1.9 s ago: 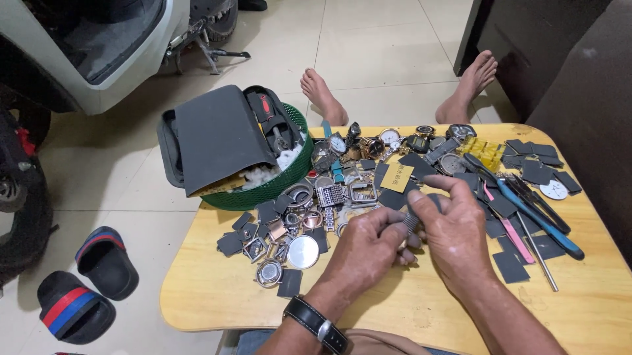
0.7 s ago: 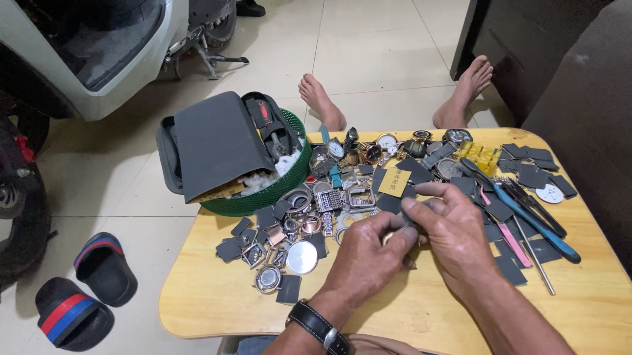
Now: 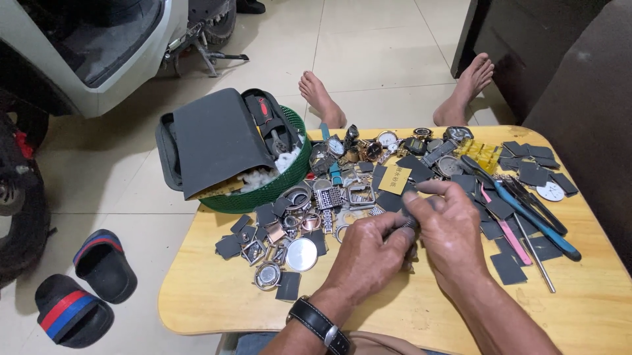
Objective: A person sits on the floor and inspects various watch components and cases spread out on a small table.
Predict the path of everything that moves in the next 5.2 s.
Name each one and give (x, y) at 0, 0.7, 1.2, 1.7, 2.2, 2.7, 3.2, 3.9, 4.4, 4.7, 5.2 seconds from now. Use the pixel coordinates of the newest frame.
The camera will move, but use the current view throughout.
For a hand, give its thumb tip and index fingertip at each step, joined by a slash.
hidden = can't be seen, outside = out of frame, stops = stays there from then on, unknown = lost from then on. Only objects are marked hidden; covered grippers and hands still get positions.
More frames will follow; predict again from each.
watch with silver metal link band: (408, 223) (401, 220) (396, 220) (401, 221) (397, 221) (398, 215) (401, 218) stops
left hand: (408, 235)/(419, 239) (401, 225)/(408, 236) (396, 229)/(408, 227) (400, 232)/(410, 232) (394, 222)/(406, 229) (397, 218)/(407, 221) (401, 220)/(409, 229) (400, 224)/(413, 235) (399, 220)/(408, 227) stops
right hand: (408, 202)/(417, 186) (404, 205)/(412, 187) (401, 203)/(410, 184) (409, 205)/(413, 189) (403, 213)/(403, 189) (407, 208)/(410, 183) (401, 205)/(405, 181) (409, 203)/(423, 181) (409, 210)/(420, 182) (410, 212)/(424, 183) (409, 211)/(427, 178)

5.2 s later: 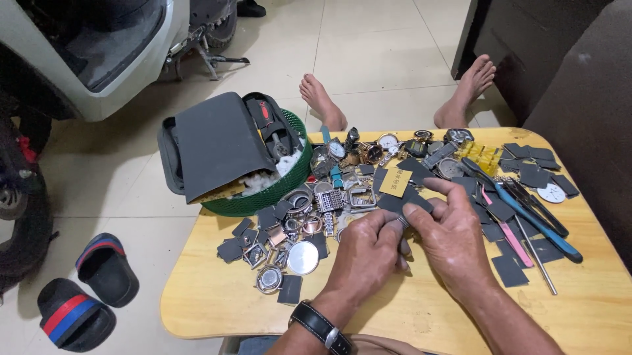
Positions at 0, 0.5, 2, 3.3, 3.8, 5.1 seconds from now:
right hand: (409, 214)/(426, 181) (410, 210)/(424, 186) (405, 218)/(421, 184) (407, 219)/(414, 189) stops

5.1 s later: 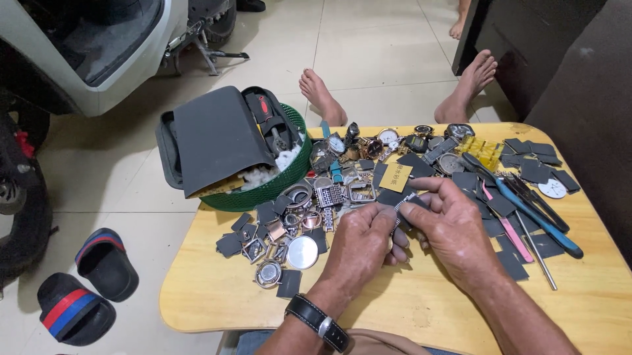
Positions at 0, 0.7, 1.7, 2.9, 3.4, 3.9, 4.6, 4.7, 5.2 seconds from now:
watch with silver metal link band: (399, 210) (407, 219) (404, 221) (409, 222) (406, 221) (400, 218) (402, 221) (405, 221) (393, 218)
small dark sandpaper piece: (415, 204) (415, 209) (412, 219) hidden (406, 214) (402, 221) stops
left hand: (393, 214)/(403, 226) (400, 226)/(415, 230) (399, 218)/(408, 231) (411, 237)/(417, 229) (406, 225)/(412, 234) (399, 221)/(409, 227) (399, 224)/(410, 227) (403, 222)/(413, 227) (389, 218)/(403, 222)
right hand: (408, 211)/(414, 184) (415, 201)/(425, 182) (411, 205)/(405, 189) (409, 197)/(422, 178) (406, 203)/(411, 194) (402, 213)/(412, 186) (406, 207)/(418, 185) (410, 199)/(426, 184) (400, 209)/(412, 187)

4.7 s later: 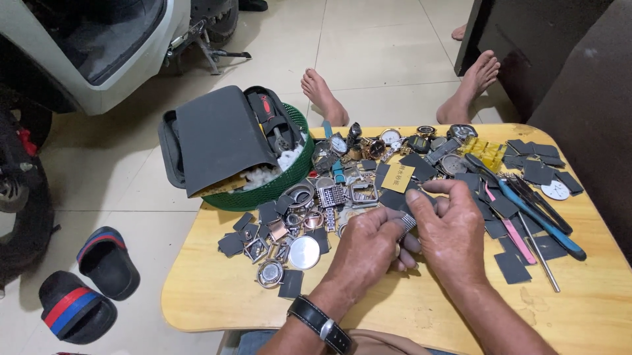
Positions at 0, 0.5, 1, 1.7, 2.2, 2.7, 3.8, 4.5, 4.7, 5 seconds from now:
watch with silver metal link band: (407, 222) (395, 219) (402, 224) (405, 220) (397, 222) (399, 219) (397, 222) (402, 223) (392, 221) (393, 223)
left hand: (404, 222)/(414, 228) (390, 219)/(405, 222) (400, 223)/(412, 222) (400, 221)/(415, 223) (394, 224)/(406, 229) (392, 225)/(408, 228) (391, 224)/(408, 222) (396, 226)/(410, 227) (388, 218)/(403, 217) (391, 221)/(407, 222)
right hand: (411, 199)/(428, 185) (401, 210)/(414, 187) (409, 206)/(410, 190) (414, 200)/(419, 189) (403, 210)/(410, 187) (404, 209)/(413, 184) (403, 207)/(407, 190) (407, 205)/(416, 188) (397, 210)/(402, 193) (398, 206)/(406, 191)

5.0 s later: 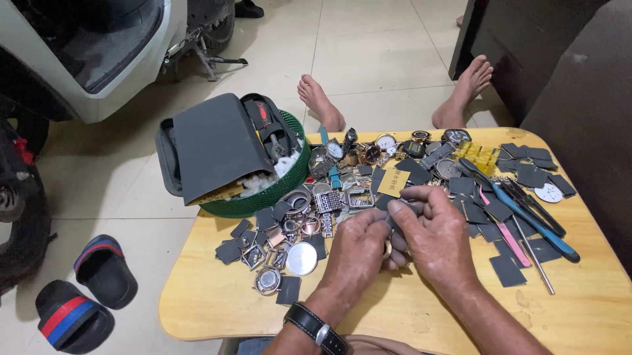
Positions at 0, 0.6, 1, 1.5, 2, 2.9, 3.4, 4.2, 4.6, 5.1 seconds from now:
watch with silver metal link band: (389, 227) (389, 226) (397, 227) (399, 227) (402, 227) (401, 228) (397, 226) (390, 218) (390, 223) (405, 227)
left hand: (386, 225)/(402, 226) (385, 222)/(399, 224) (389, 229)/(402, 238) (399, 228)/(407, 236) (397, 230)/(408, 245) (397, 232)/(410, 244) (395, 225)/(405, 239) (383, 222)/(395, 231) (388, 222)/(401, 229) (402, 232)/(413, 244)
right hand: (393, 210)/(401, 195) (393, 211)/(397, 200) (398, 210)/(400, 199) (401, 208)/(405, 192) (404, 209)/(408, 197) (401, 207)/(413, 190) (400, 211)/(407, 194) (395, 215)/(399, 191) (396, 210)/(397, 196) (405, 204)/(413, 197)

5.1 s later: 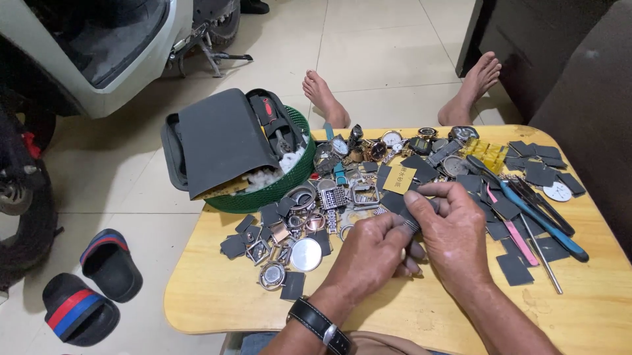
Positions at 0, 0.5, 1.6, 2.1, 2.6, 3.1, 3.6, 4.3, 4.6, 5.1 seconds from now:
watch with silver metal link band: (410, 225) (401, 219) (406, 225) (403, 223) (394, 220) (403, 225) (403, 225) (404, 226) (407, 224) (396, 219)
left hand: (407, 230)/(419, 242) (397, 225)/(407, 239) (401, 230)/(414, 240) (401, 225)/(409, 238) (394, 223)/(407, 228) (406, 224)/(410, 233) (397, 222)/(409, 233) (397, 223)/(411, 228) (404, 229)/(413, 235) (392, 224)/(404, 229)
right hand: (411, 202)/(418, 194) (406, 212)/(413, 194) (407, 204)/(416, 191) (407, 208)/(413, 192) (401, 211)/(402, 205) (406, 213)/(404, 199) (412, 208)/(416, 193) (411, 205)/(417, 193) (412, 203)/(421, 190) (406, 215)/(412, 190)

